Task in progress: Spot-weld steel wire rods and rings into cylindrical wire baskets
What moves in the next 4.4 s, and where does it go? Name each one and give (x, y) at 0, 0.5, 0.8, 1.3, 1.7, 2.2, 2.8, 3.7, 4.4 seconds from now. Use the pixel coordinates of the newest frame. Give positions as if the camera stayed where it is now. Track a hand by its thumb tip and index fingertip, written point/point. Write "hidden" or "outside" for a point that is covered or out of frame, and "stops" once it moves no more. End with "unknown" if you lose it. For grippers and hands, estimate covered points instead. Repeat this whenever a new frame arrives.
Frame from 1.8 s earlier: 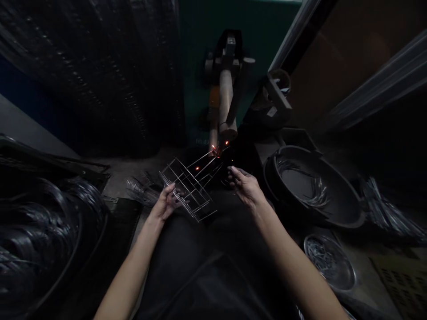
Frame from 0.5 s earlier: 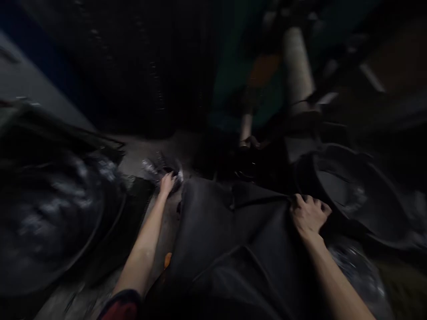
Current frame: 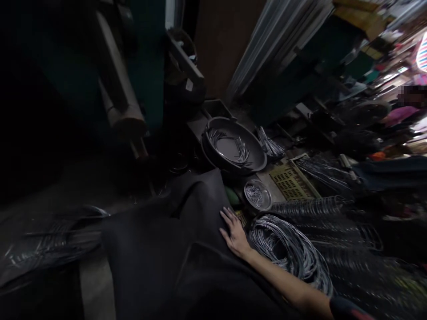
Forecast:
cylindrical wire basket frame: hidden (173, 238) (182, 227) (181, 219) (175, 217) (181, 224) (181, 224) (181, 224) (180, 219)
pair of curved steel handle wires: hidden hidden hidden hidden (243, 118) (223, 167) (203, 150) (175, 180) (159, 180)
right hand: (223, 225)/(220, 210) (230, 162)/(228, 157) (230, 157)/(230, 154) (229, 161)/(228, 157) (247, 123)/(245, 125) (226, 109)/(237, 106) (203, 141)/(193, 144) (166, 195)/(163, 192) (152, 179)/(160, 181)

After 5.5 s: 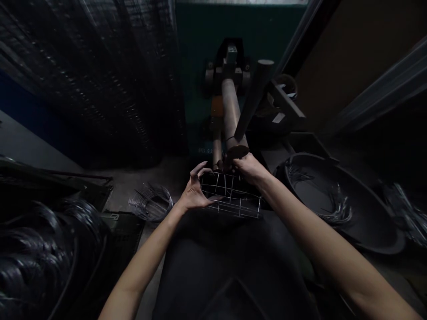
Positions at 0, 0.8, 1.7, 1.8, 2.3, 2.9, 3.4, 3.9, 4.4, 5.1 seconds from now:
cylindrical wire basket frame: (231, 196) (229, 192) (219, 191) (219, 192) (219, 191) (250, 279) (232, 267) (237, 256) (235, 251) (236, 211)
pair of curved steel handle wires: (227, 167) (231, 163) (226, 163) (225, 162) (229, 161) (273, 179) (257, 205) (251, 198) (247, 194) (242, 169)
left hand: (222, 199)/(204, 164) (219, 198)/(203, 158) (207, 193)/(190, 153) (207, 192)/(189, 151) (205, 195)/(196, 156) (230, 254)/(221, 211) (277, 238)/(281, 238) (247, 196)/(245, 200) (240, 216)/(238, 207) (226, 215)/(210, 189)
right hand: (222, 156)/(228, 156) (231, 143)/(232, 153) (221, 152)/(229, 154) (219, 151)/(229, 153) (227, 147)/(233, 147) (334, 250)/(317, 233) (244, 195)/(243, 192) (234, 237)/(227, 232) (231, 225)/(231, 225) (230, 175)/(235, 175)

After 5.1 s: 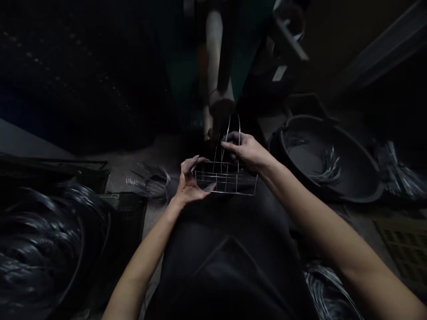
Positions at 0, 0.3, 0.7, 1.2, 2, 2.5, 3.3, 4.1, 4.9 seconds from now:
cylindrical wire basket frame: (225, 179) (221, 167) (218, 162) (218, 161) (206, 159) (207, 157) (224, 204) (230, 208) (229, 241)
pair of curved steel handle wires: (231, 135) (225, 133) (221, 132) (226, 129) (213, 131) (215, 130) (225, 155) (222, 172) (240, 169)
left hand: (216, 184)/(196, 160) (212, 171)/(192, 144) (211, 164)/(190, 134) (209, 162)/(187, 129) (196, 159)/(174, 130) (195, 160)/(175, 128) (229, 184)/(228, 186) (221, 195)/(231, 186) (213, 174)/(220, 164)
right hand: (218, 143)/(224, 143) (212, 129)/(220, 129) (211, 125)/(220, 125) (223, 112)/(228, 117) (206, 113)/(215, 115) (209, 107)/(217, 111) (230, 174)/(232, 179) (230, 228)/(228, 229) (267, 185)/(259, 182)

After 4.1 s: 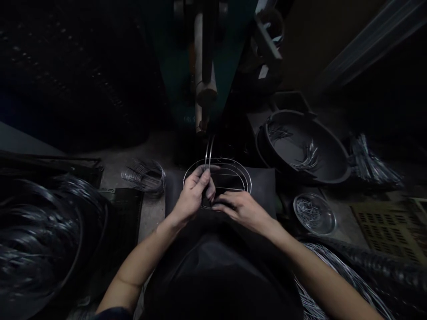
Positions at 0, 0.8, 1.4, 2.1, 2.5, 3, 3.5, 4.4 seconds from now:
cylindrical wire basket frame: (218, 184) (218, 215) (226, 251) (223, 253) (222, 251) (221, 244) (220, 233) (215, 229)
pair of curved steel handle wires: (209, 153) (227, 154) (221, 151) (216, 166) (215, 160) (207, 139) (205, 129) (202, 129)
left hand: (209, 170)/(218, 166) (204, 158)/(210, 150) (204, 152)/(210, 147) (203, 172)/(207, 165) (206, 167)/(210, 160) (196, 144)/(195, 143) (191, 134)/(194, 133) (191, 133)/(188, 139)
right hand: (218, 201)/(217, 203) (249, 166)/(244, 165) (238, 153)/(231, 146) (239, 175)/(229, 164) (233, 168)/(222, 158) (226, 145)/(214, 137) (221, 134)/(213, 129) (216, 131)/(215, 131)

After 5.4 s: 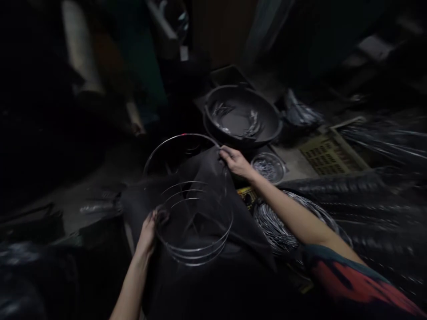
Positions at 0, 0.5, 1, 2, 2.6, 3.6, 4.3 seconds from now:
cylindrical wire basket frame: (193, 222) (154, 198) (138, 179) (118, 186) (115, 184) (113, 185) (127, 180)
pair of curved steel handle wires: (183, 135) (160, 130) (160, 140) (136, 147) (135, 147) (133, 145) hidden
left hand: (157, 207)/(162, 207) (129, 203)/(135, 203) (116, 179)/(119, 183) (102, 194)/(103, 195) (98, 190)/(98, 186) (89, 185)/(93, 185) (138, 196)/(127, 194)
right hand: (219, 151)/(219, 158) (261, 164)/(260, 163) (268, 166)/(267, 165) (137, 146)/(147, 148) (136, 146)/(146, 146) (143, 141)/(147, 142) (110, 161)/(114, 156)

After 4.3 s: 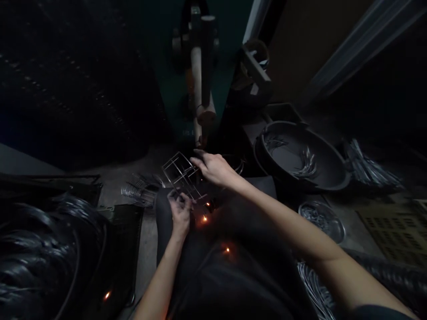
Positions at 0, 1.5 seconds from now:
cylindrical wire basket frame: (185, 180) (194, 185)
left hand: (191, 198)/(180, 192) (193, 191)/(182, 179)

